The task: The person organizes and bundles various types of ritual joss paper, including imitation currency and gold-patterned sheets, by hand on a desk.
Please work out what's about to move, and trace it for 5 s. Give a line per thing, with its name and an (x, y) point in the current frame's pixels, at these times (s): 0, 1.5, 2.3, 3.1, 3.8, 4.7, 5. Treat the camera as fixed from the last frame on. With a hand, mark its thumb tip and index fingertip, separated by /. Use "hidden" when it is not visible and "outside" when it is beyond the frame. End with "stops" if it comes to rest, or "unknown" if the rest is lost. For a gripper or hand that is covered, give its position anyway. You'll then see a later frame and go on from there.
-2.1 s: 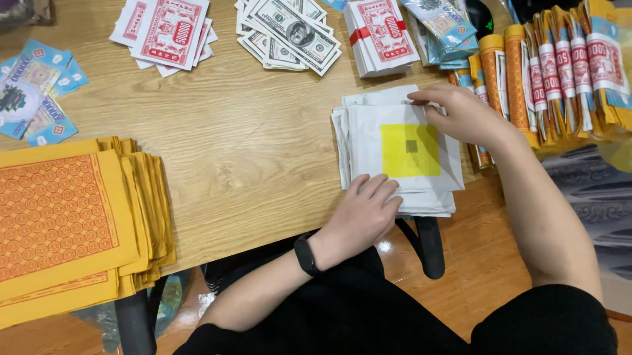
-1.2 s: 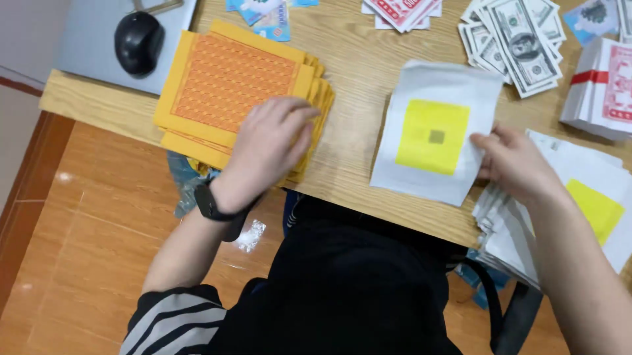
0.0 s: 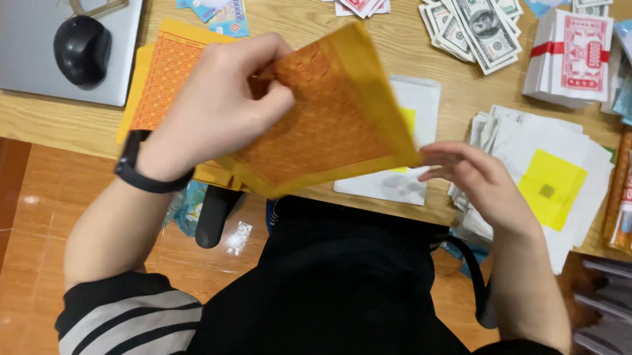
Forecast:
white joss paper with yellow square: (407, 133) hidden (383, 129) (428, 284) (499, 107) (378, 28) (382, 31)
yellow joss paper with red pattern: (316, 116) (382, 143) (282, 100) (459, 227) (451, 173) (371, 122) (370, 124)
left hand: (275, 91)/(275, 87) (381, 206)/(396, 174) (320, 126)/(326, 138) (394, 210)/(421, 196) (456, 177)/(454, 183) (370, 109)/(381, 110) (372, 110)/(383, 112)
right hand: (469, 161)/(429, 144) (386, 81)/(388, 76) (509, 120)/(433, 104) (503, 180)/(482, 174) (457, 144)/(480, 122) (454, 31)/outside (459, 28)/outside

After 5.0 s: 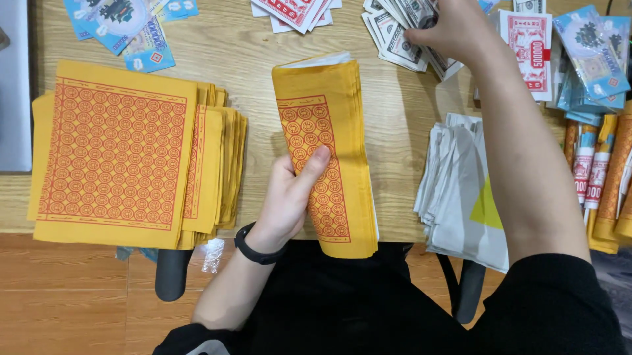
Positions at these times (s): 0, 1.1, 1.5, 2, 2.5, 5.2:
yellow joss paper with red pattern: (328, 158) (326, 159) (325, 147) (296, 147) (274, 144) outside
bunch of imitation dollar bills: (433, 35) (468, 45) (490, 51) (370, 118) (385, 123) outside
left hand: (326, 152)/(340, 149) (323, 150)/(337, 146) (317, 136)/(328, 126) (289, 135)/(299, 131) (282, 125)/(290, 142) outside

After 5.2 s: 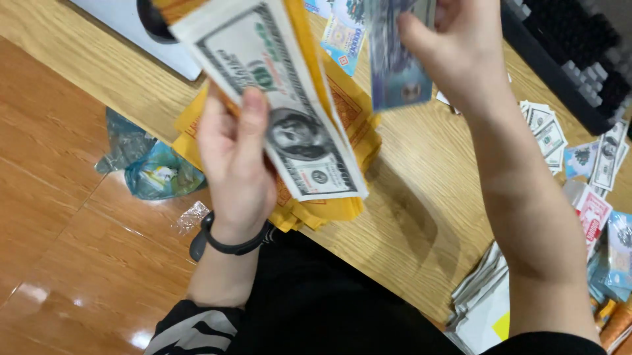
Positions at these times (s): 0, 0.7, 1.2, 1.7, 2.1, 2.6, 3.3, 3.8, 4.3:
yellow joss paper with red pattern: (296, 69) (423, 147) (389, 102) (410, 106) (477, 175) (507, 243) (500, 227) (517, 212) (533, 252)
bunch of imitation dollar bills: (278, 108) (423, 181) (390, 145) (410, 138) (475, 186) (497, 253) (504, 233) (515, 219) (516, 266)
blue imitation banknotes: hidden (401, 116) (369, 114) (397, 113) hidden hidden hidden hidden hidden
red and white 500000 note: (494, 103) (494, 103) (465, 78) (481, 65) (532, 227) (543, 279) (539, 246) (558, 232) (517, 269)
left hand: (255, 101)/(253, 73) (419, 172)/(411, 137) (386, 133)/(376, 98) (402, 123)/(391, 93) (477, 167)/(467, 150) (520, 227)/(510, 210) (510, 221)/(495, 199) (518, 226)/(508, 204) (525, 259)/(531, 230)

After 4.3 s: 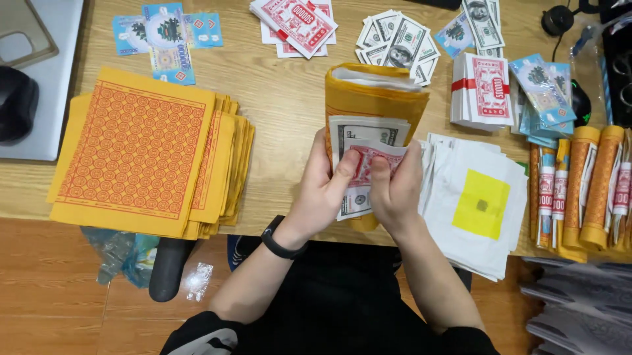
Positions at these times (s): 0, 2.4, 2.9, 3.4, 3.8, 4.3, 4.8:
yellow joss paper with red pattern: (370, 143) (370, 167) (367, 167) (423, 218) (424, 232) (392, 200) (405, 163)
bunch of imitation dollar bills: (365, 163) (363, 178) (361, 178) (396, 238) (394, 246) (382, 220) (390, 185)
red and white 500000 note: (375, 166) (375, 178) (373, 177) (380, 192) (385, 204) (393, 222) (395, 187)
left hand: (353, 153)/(351, 126) (351, 163)/(355, 140) (349, 162)/(356, 139) (391, 222)/(400, 202) (393, 235)/(402, 217) (378, 207)/(382, 193) (374, 180)/(364, 152)

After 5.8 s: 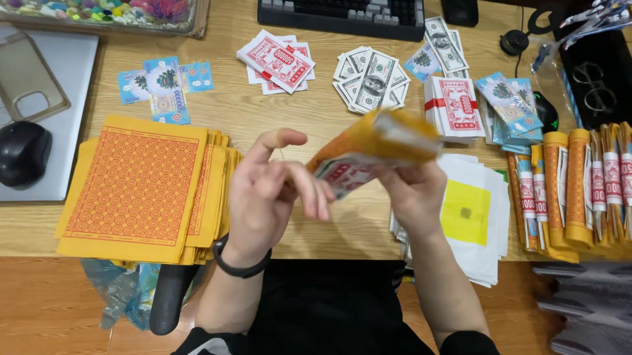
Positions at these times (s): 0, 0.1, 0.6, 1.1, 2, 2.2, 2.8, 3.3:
yellow joss paper with red pattern: (370, 153) (373, 143) (385, 129) (376, 129) outside outside outside outside
bunch of imitation dollar bills: (348, 174) (363, 162) (377, 143) (369, 145) outside hidden hidden hidden
red and white 500000 note: (348, 177) (364, 167) (381, 149) (371, 149) outside outside outside outside
thin rubber band: (282, 155) (343, 158) (368, 145) (365, 154) hidden hidden hidden hidden
left hand: (281, 166)/(306, 140) (307, 148)/(310, 149) (349, 166)/(336, 116) (338, 165)/(325, 126) (345, 182)/(354, 170) (350, 185)/(360, 183) (376, 207)/(387, 205) (422, 232)/(431, 222)
right hand: (373, 165)/(384, 145) (389, 150)/(397, 139) (392, 140)/(390, 134) (378, 163)/(373, 157) outside outside (568, 210)/(562, 193) (510, 201)/(507, 191)

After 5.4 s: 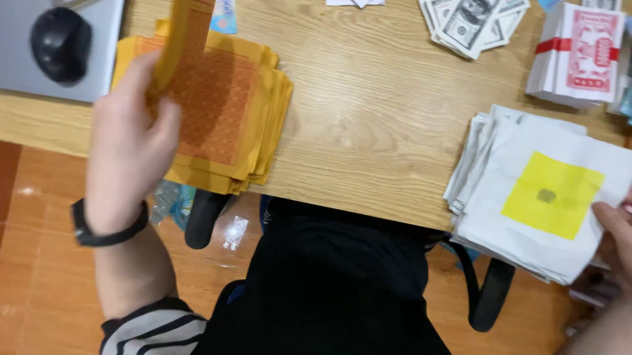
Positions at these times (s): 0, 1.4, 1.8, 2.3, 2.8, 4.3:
white joss paper with yellow square: (548, 196) (398, 145) (397, 144) (405, 199) (443, 182) (497, 162)
yellow joss paper with red pattern: (183, 44) (344, 141) (345, 133) (446, 179) (461, 111) (443, 181)
left hand: (161, 104)/(172, 55) (350, 126)/(356, 119) (365, 144)/(361, 119) (365, 186)/(403, 176) (376, 182)/(383, 161) (441, 183)/(443, 153)
right hand: (598, 208)/(608, 196) (437, 138)/(439, 119) (435, 139)/(444, 120) (462, 202)/(426, 168) (496, 189)/(489, 163) (590, 158)/(529, 92)

